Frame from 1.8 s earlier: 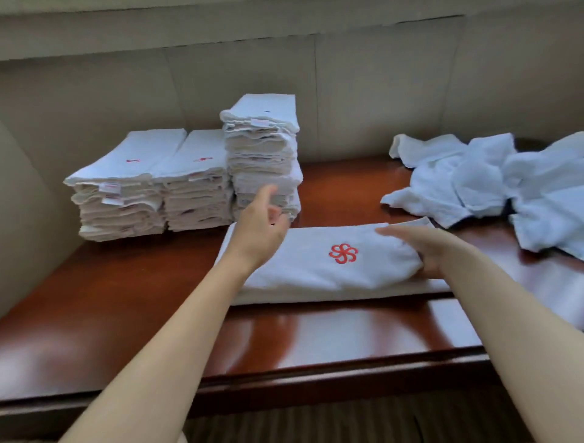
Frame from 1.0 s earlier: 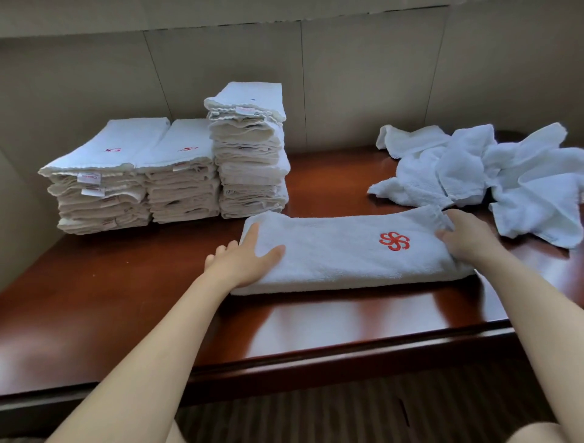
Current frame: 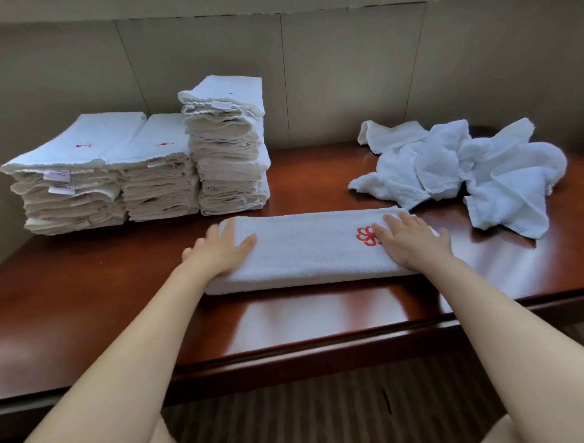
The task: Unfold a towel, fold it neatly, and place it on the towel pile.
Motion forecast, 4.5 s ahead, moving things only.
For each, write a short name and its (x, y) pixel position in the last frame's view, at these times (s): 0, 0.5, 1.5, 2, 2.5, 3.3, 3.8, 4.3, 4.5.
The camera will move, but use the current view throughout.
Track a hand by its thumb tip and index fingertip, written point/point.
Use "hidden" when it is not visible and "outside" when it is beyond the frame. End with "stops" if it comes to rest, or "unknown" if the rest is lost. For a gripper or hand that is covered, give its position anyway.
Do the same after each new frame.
white towel with red flower logo: (319, 248) (286, 218) (71, 97) (65, 68) (98, 133) (88, 129) stops
white towel with red flower logo: (394, 166) (394, 166) (394, 166) (394, 166) (394, 166) (394, 166) (392, 156) (324, 206) (291, 237)
left hand: (255, 234)/(228, 218) (241, 161)/(231, 142) (56, 203)/(75, 176) (16, 118)/(34, 111) (62, 144)/(50, 149) (297, 214)/(296, 204) (341, 220)/(331, 205) (267, 238)/(266, 218) (233, 247)/(240, 225)
right hand: (378, 225)/(384, 226) (308, 191)/(323, 152) outside outside (86, 133)/(101, 132) (366, 202)/(360, 194) (383, 195)/(389, 200) (277, 232)/(271, 235) (296, 235)/(296, 220)

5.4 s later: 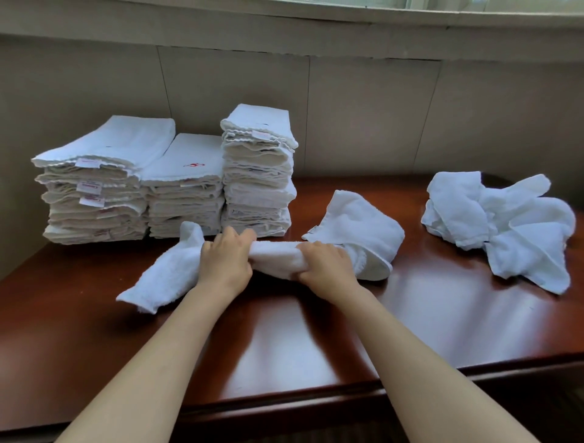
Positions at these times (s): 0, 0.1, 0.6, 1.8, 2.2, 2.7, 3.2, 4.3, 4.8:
white towel with red flower logo: (285, 258) (282, 244) (278, 266) (317, 277) (297, 292) (294, 274) (239, 206) outside (276, 412)
left hand: (240, 255)/(250, 237) (226, 244)/(241, 225) (236, 268)/(248, 238) (276, 287)/(272, 262) (256, 277)/(280, 247) (175, 246)/(170, 243) (88, 141)/(103, 135) (11, 310)/(49, 301) (180, 327)/(175, 303)
right hand: (296, 270)/(298, 250) (302, 240)/(308, 235) (296, 269)/(305, 263) (347, 266)/(352, 279) (316, 273)/(300, 260) (336, 249)/(360, 263) (367, 169)/(367, 182) (359, 320)/(379, 318) (302, 303)/(313, 290)

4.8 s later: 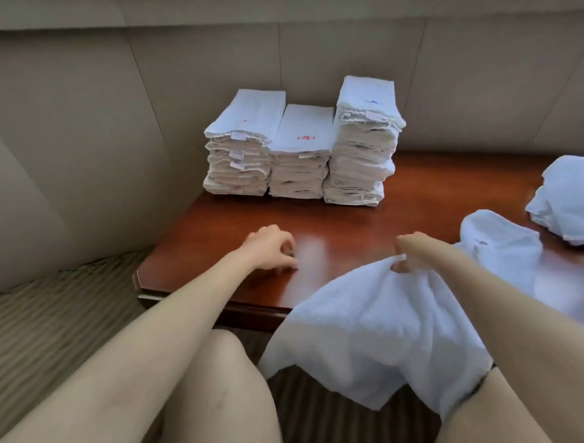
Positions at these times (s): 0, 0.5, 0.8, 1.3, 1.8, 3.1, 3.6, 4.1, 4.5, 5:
white towel with red flower logo: (397, 315) (392, 313) (360, 294) (340, 287) (381, 277) (386, 275) (384, 285) (364, 285) (339, 271) (332, 267)
left hand: (302, 264)/(295, 247) (334, 260)/(336, 253) (263, 251)/(270, 246) (403, 254)/(398, 236) (451, 253)/(448, 224) (465, 259)/(456, 238) (479, 251)/(468, 233) (249, 214)/(256, 199) (237, 196)/(237, 198) (197, 190)/(213, 186)
right hand: (392, 265)/(401, 257) (424, 222)/(429, 225) (421, 212)/(427, 212) (455, 255)/(471, 240) (522, 278)/(539, 300) (499, 253)/(497, 261) outside (339, 207)/(323, 207) (321, 213)/(322, 208) (372, 201)/(375, 199)

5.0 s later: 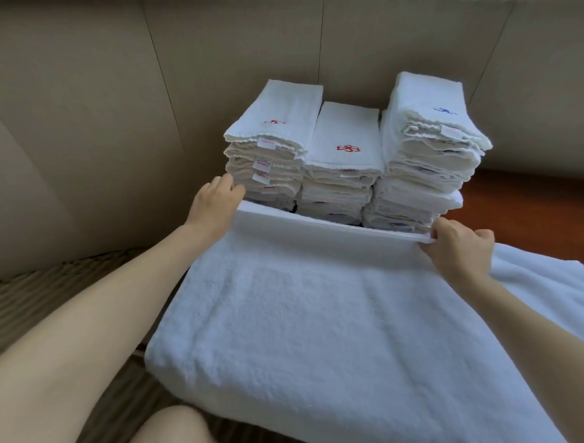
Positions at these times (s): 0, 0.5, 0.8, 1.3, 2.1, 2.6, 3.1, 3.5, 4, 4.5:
white towel with red flower logo: (374, 329) (411, 373) (399, 358) (394, 355) (403, 351) (411, 335) (474, 363) (432, 348) (445, 350) (451, 359)
left hand: (209, 207)/(230, 204) (225, 283)/(230, 286) (461, 315)/(469, 319) (516, 315)/(505, 311) (489, 294)/(469, 286) (512, 265)/(502, 255) (367, 307)/(354, 270) (249, 251)/(272, 220) (221, 278)/(266, 249) (324, 266)/(323, 239)
right hand: (431, 241)/(437, 241) (463, 327)/(469, 328) (560, 304)/(569, 322) outside outside outside (402, 305)/(385, 281) (398, 277)/(391, 274) (500, 315)/(479, 289) (432, 300)/(429, 274)

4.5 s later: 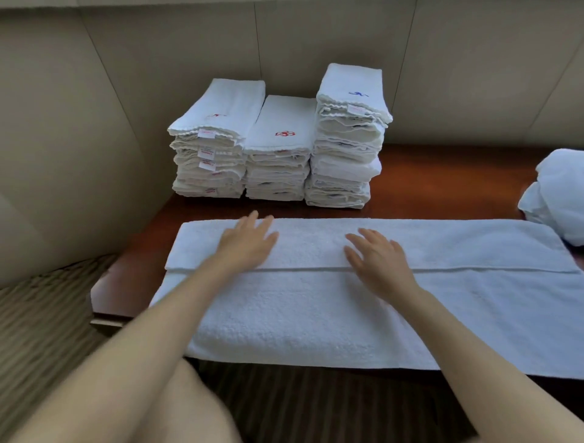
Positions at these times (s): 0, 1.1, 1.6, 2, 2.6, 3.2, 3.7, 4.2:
white towel with red flower logo: (370, 292) (357, 291) (371, 280) (363, 250) (351, 252) (368, 250) (364, 248) (348, 242)
left hand: (264, 232)/(265, 212) (254, 337)/(245, 316) (191, 254)/(216, 242) (189, 220)/(197, 227) (397, 235)/(395, 236) (407, 213)/(388, 223) (331, 228)/(312, 221) (228, 217)/(207, 209)
right hand: (351, 247)/(351, 229) (262, 312)/(262, 312) (320, 276)/(311, 263) (329, 218)/(318, 214) (503, 258)/(488, 247) (555, 231)/(548, 230) (407, 219)/(400, 219) (234, 240)/(238, 238)

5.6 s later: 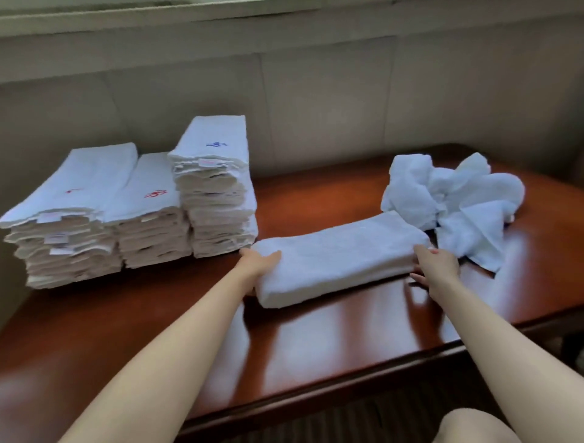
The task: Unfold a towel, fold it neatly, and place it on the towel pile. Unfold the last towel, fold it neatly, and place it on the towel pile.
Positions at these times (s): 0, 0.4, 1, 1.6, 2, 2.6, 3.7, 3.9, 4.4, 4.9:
white towel with red flower logo: (339, 258) (345, 244) (201, 178) (132, 150) (155, 172) stops
white towel with red flower logo: (412, 190) (412, 190) (412, 190) (412, 190) (412, 190) (412, 190) (370, 194) (342, 228) (235, 297) (209, 292)
left hand: (279, 250)/(241, 251) (284, 220)/(275, 222) (163, 240)/(188, 220) (62, 206)/(77, 197) (118, 189)/(111, 189) (197, 148)/(201, 135) (338, 168)/(337, 172) (316, 208)/(320, 219) (163, 275)/(179, 291) (88, 324)/(96, 299)
right hand: (414, 251)/(412, 253) (298, 277)/(304, 226) (196, 69)/(196, 59) (83, 45)/(99, 43) (129, 129)/(132, 114) (271, 127)/(264, 126) (434, 225)/(442, 212) (348, 247)/(348, 221) (215, 315)/(214, 280) (270, 234)/(273, 245)

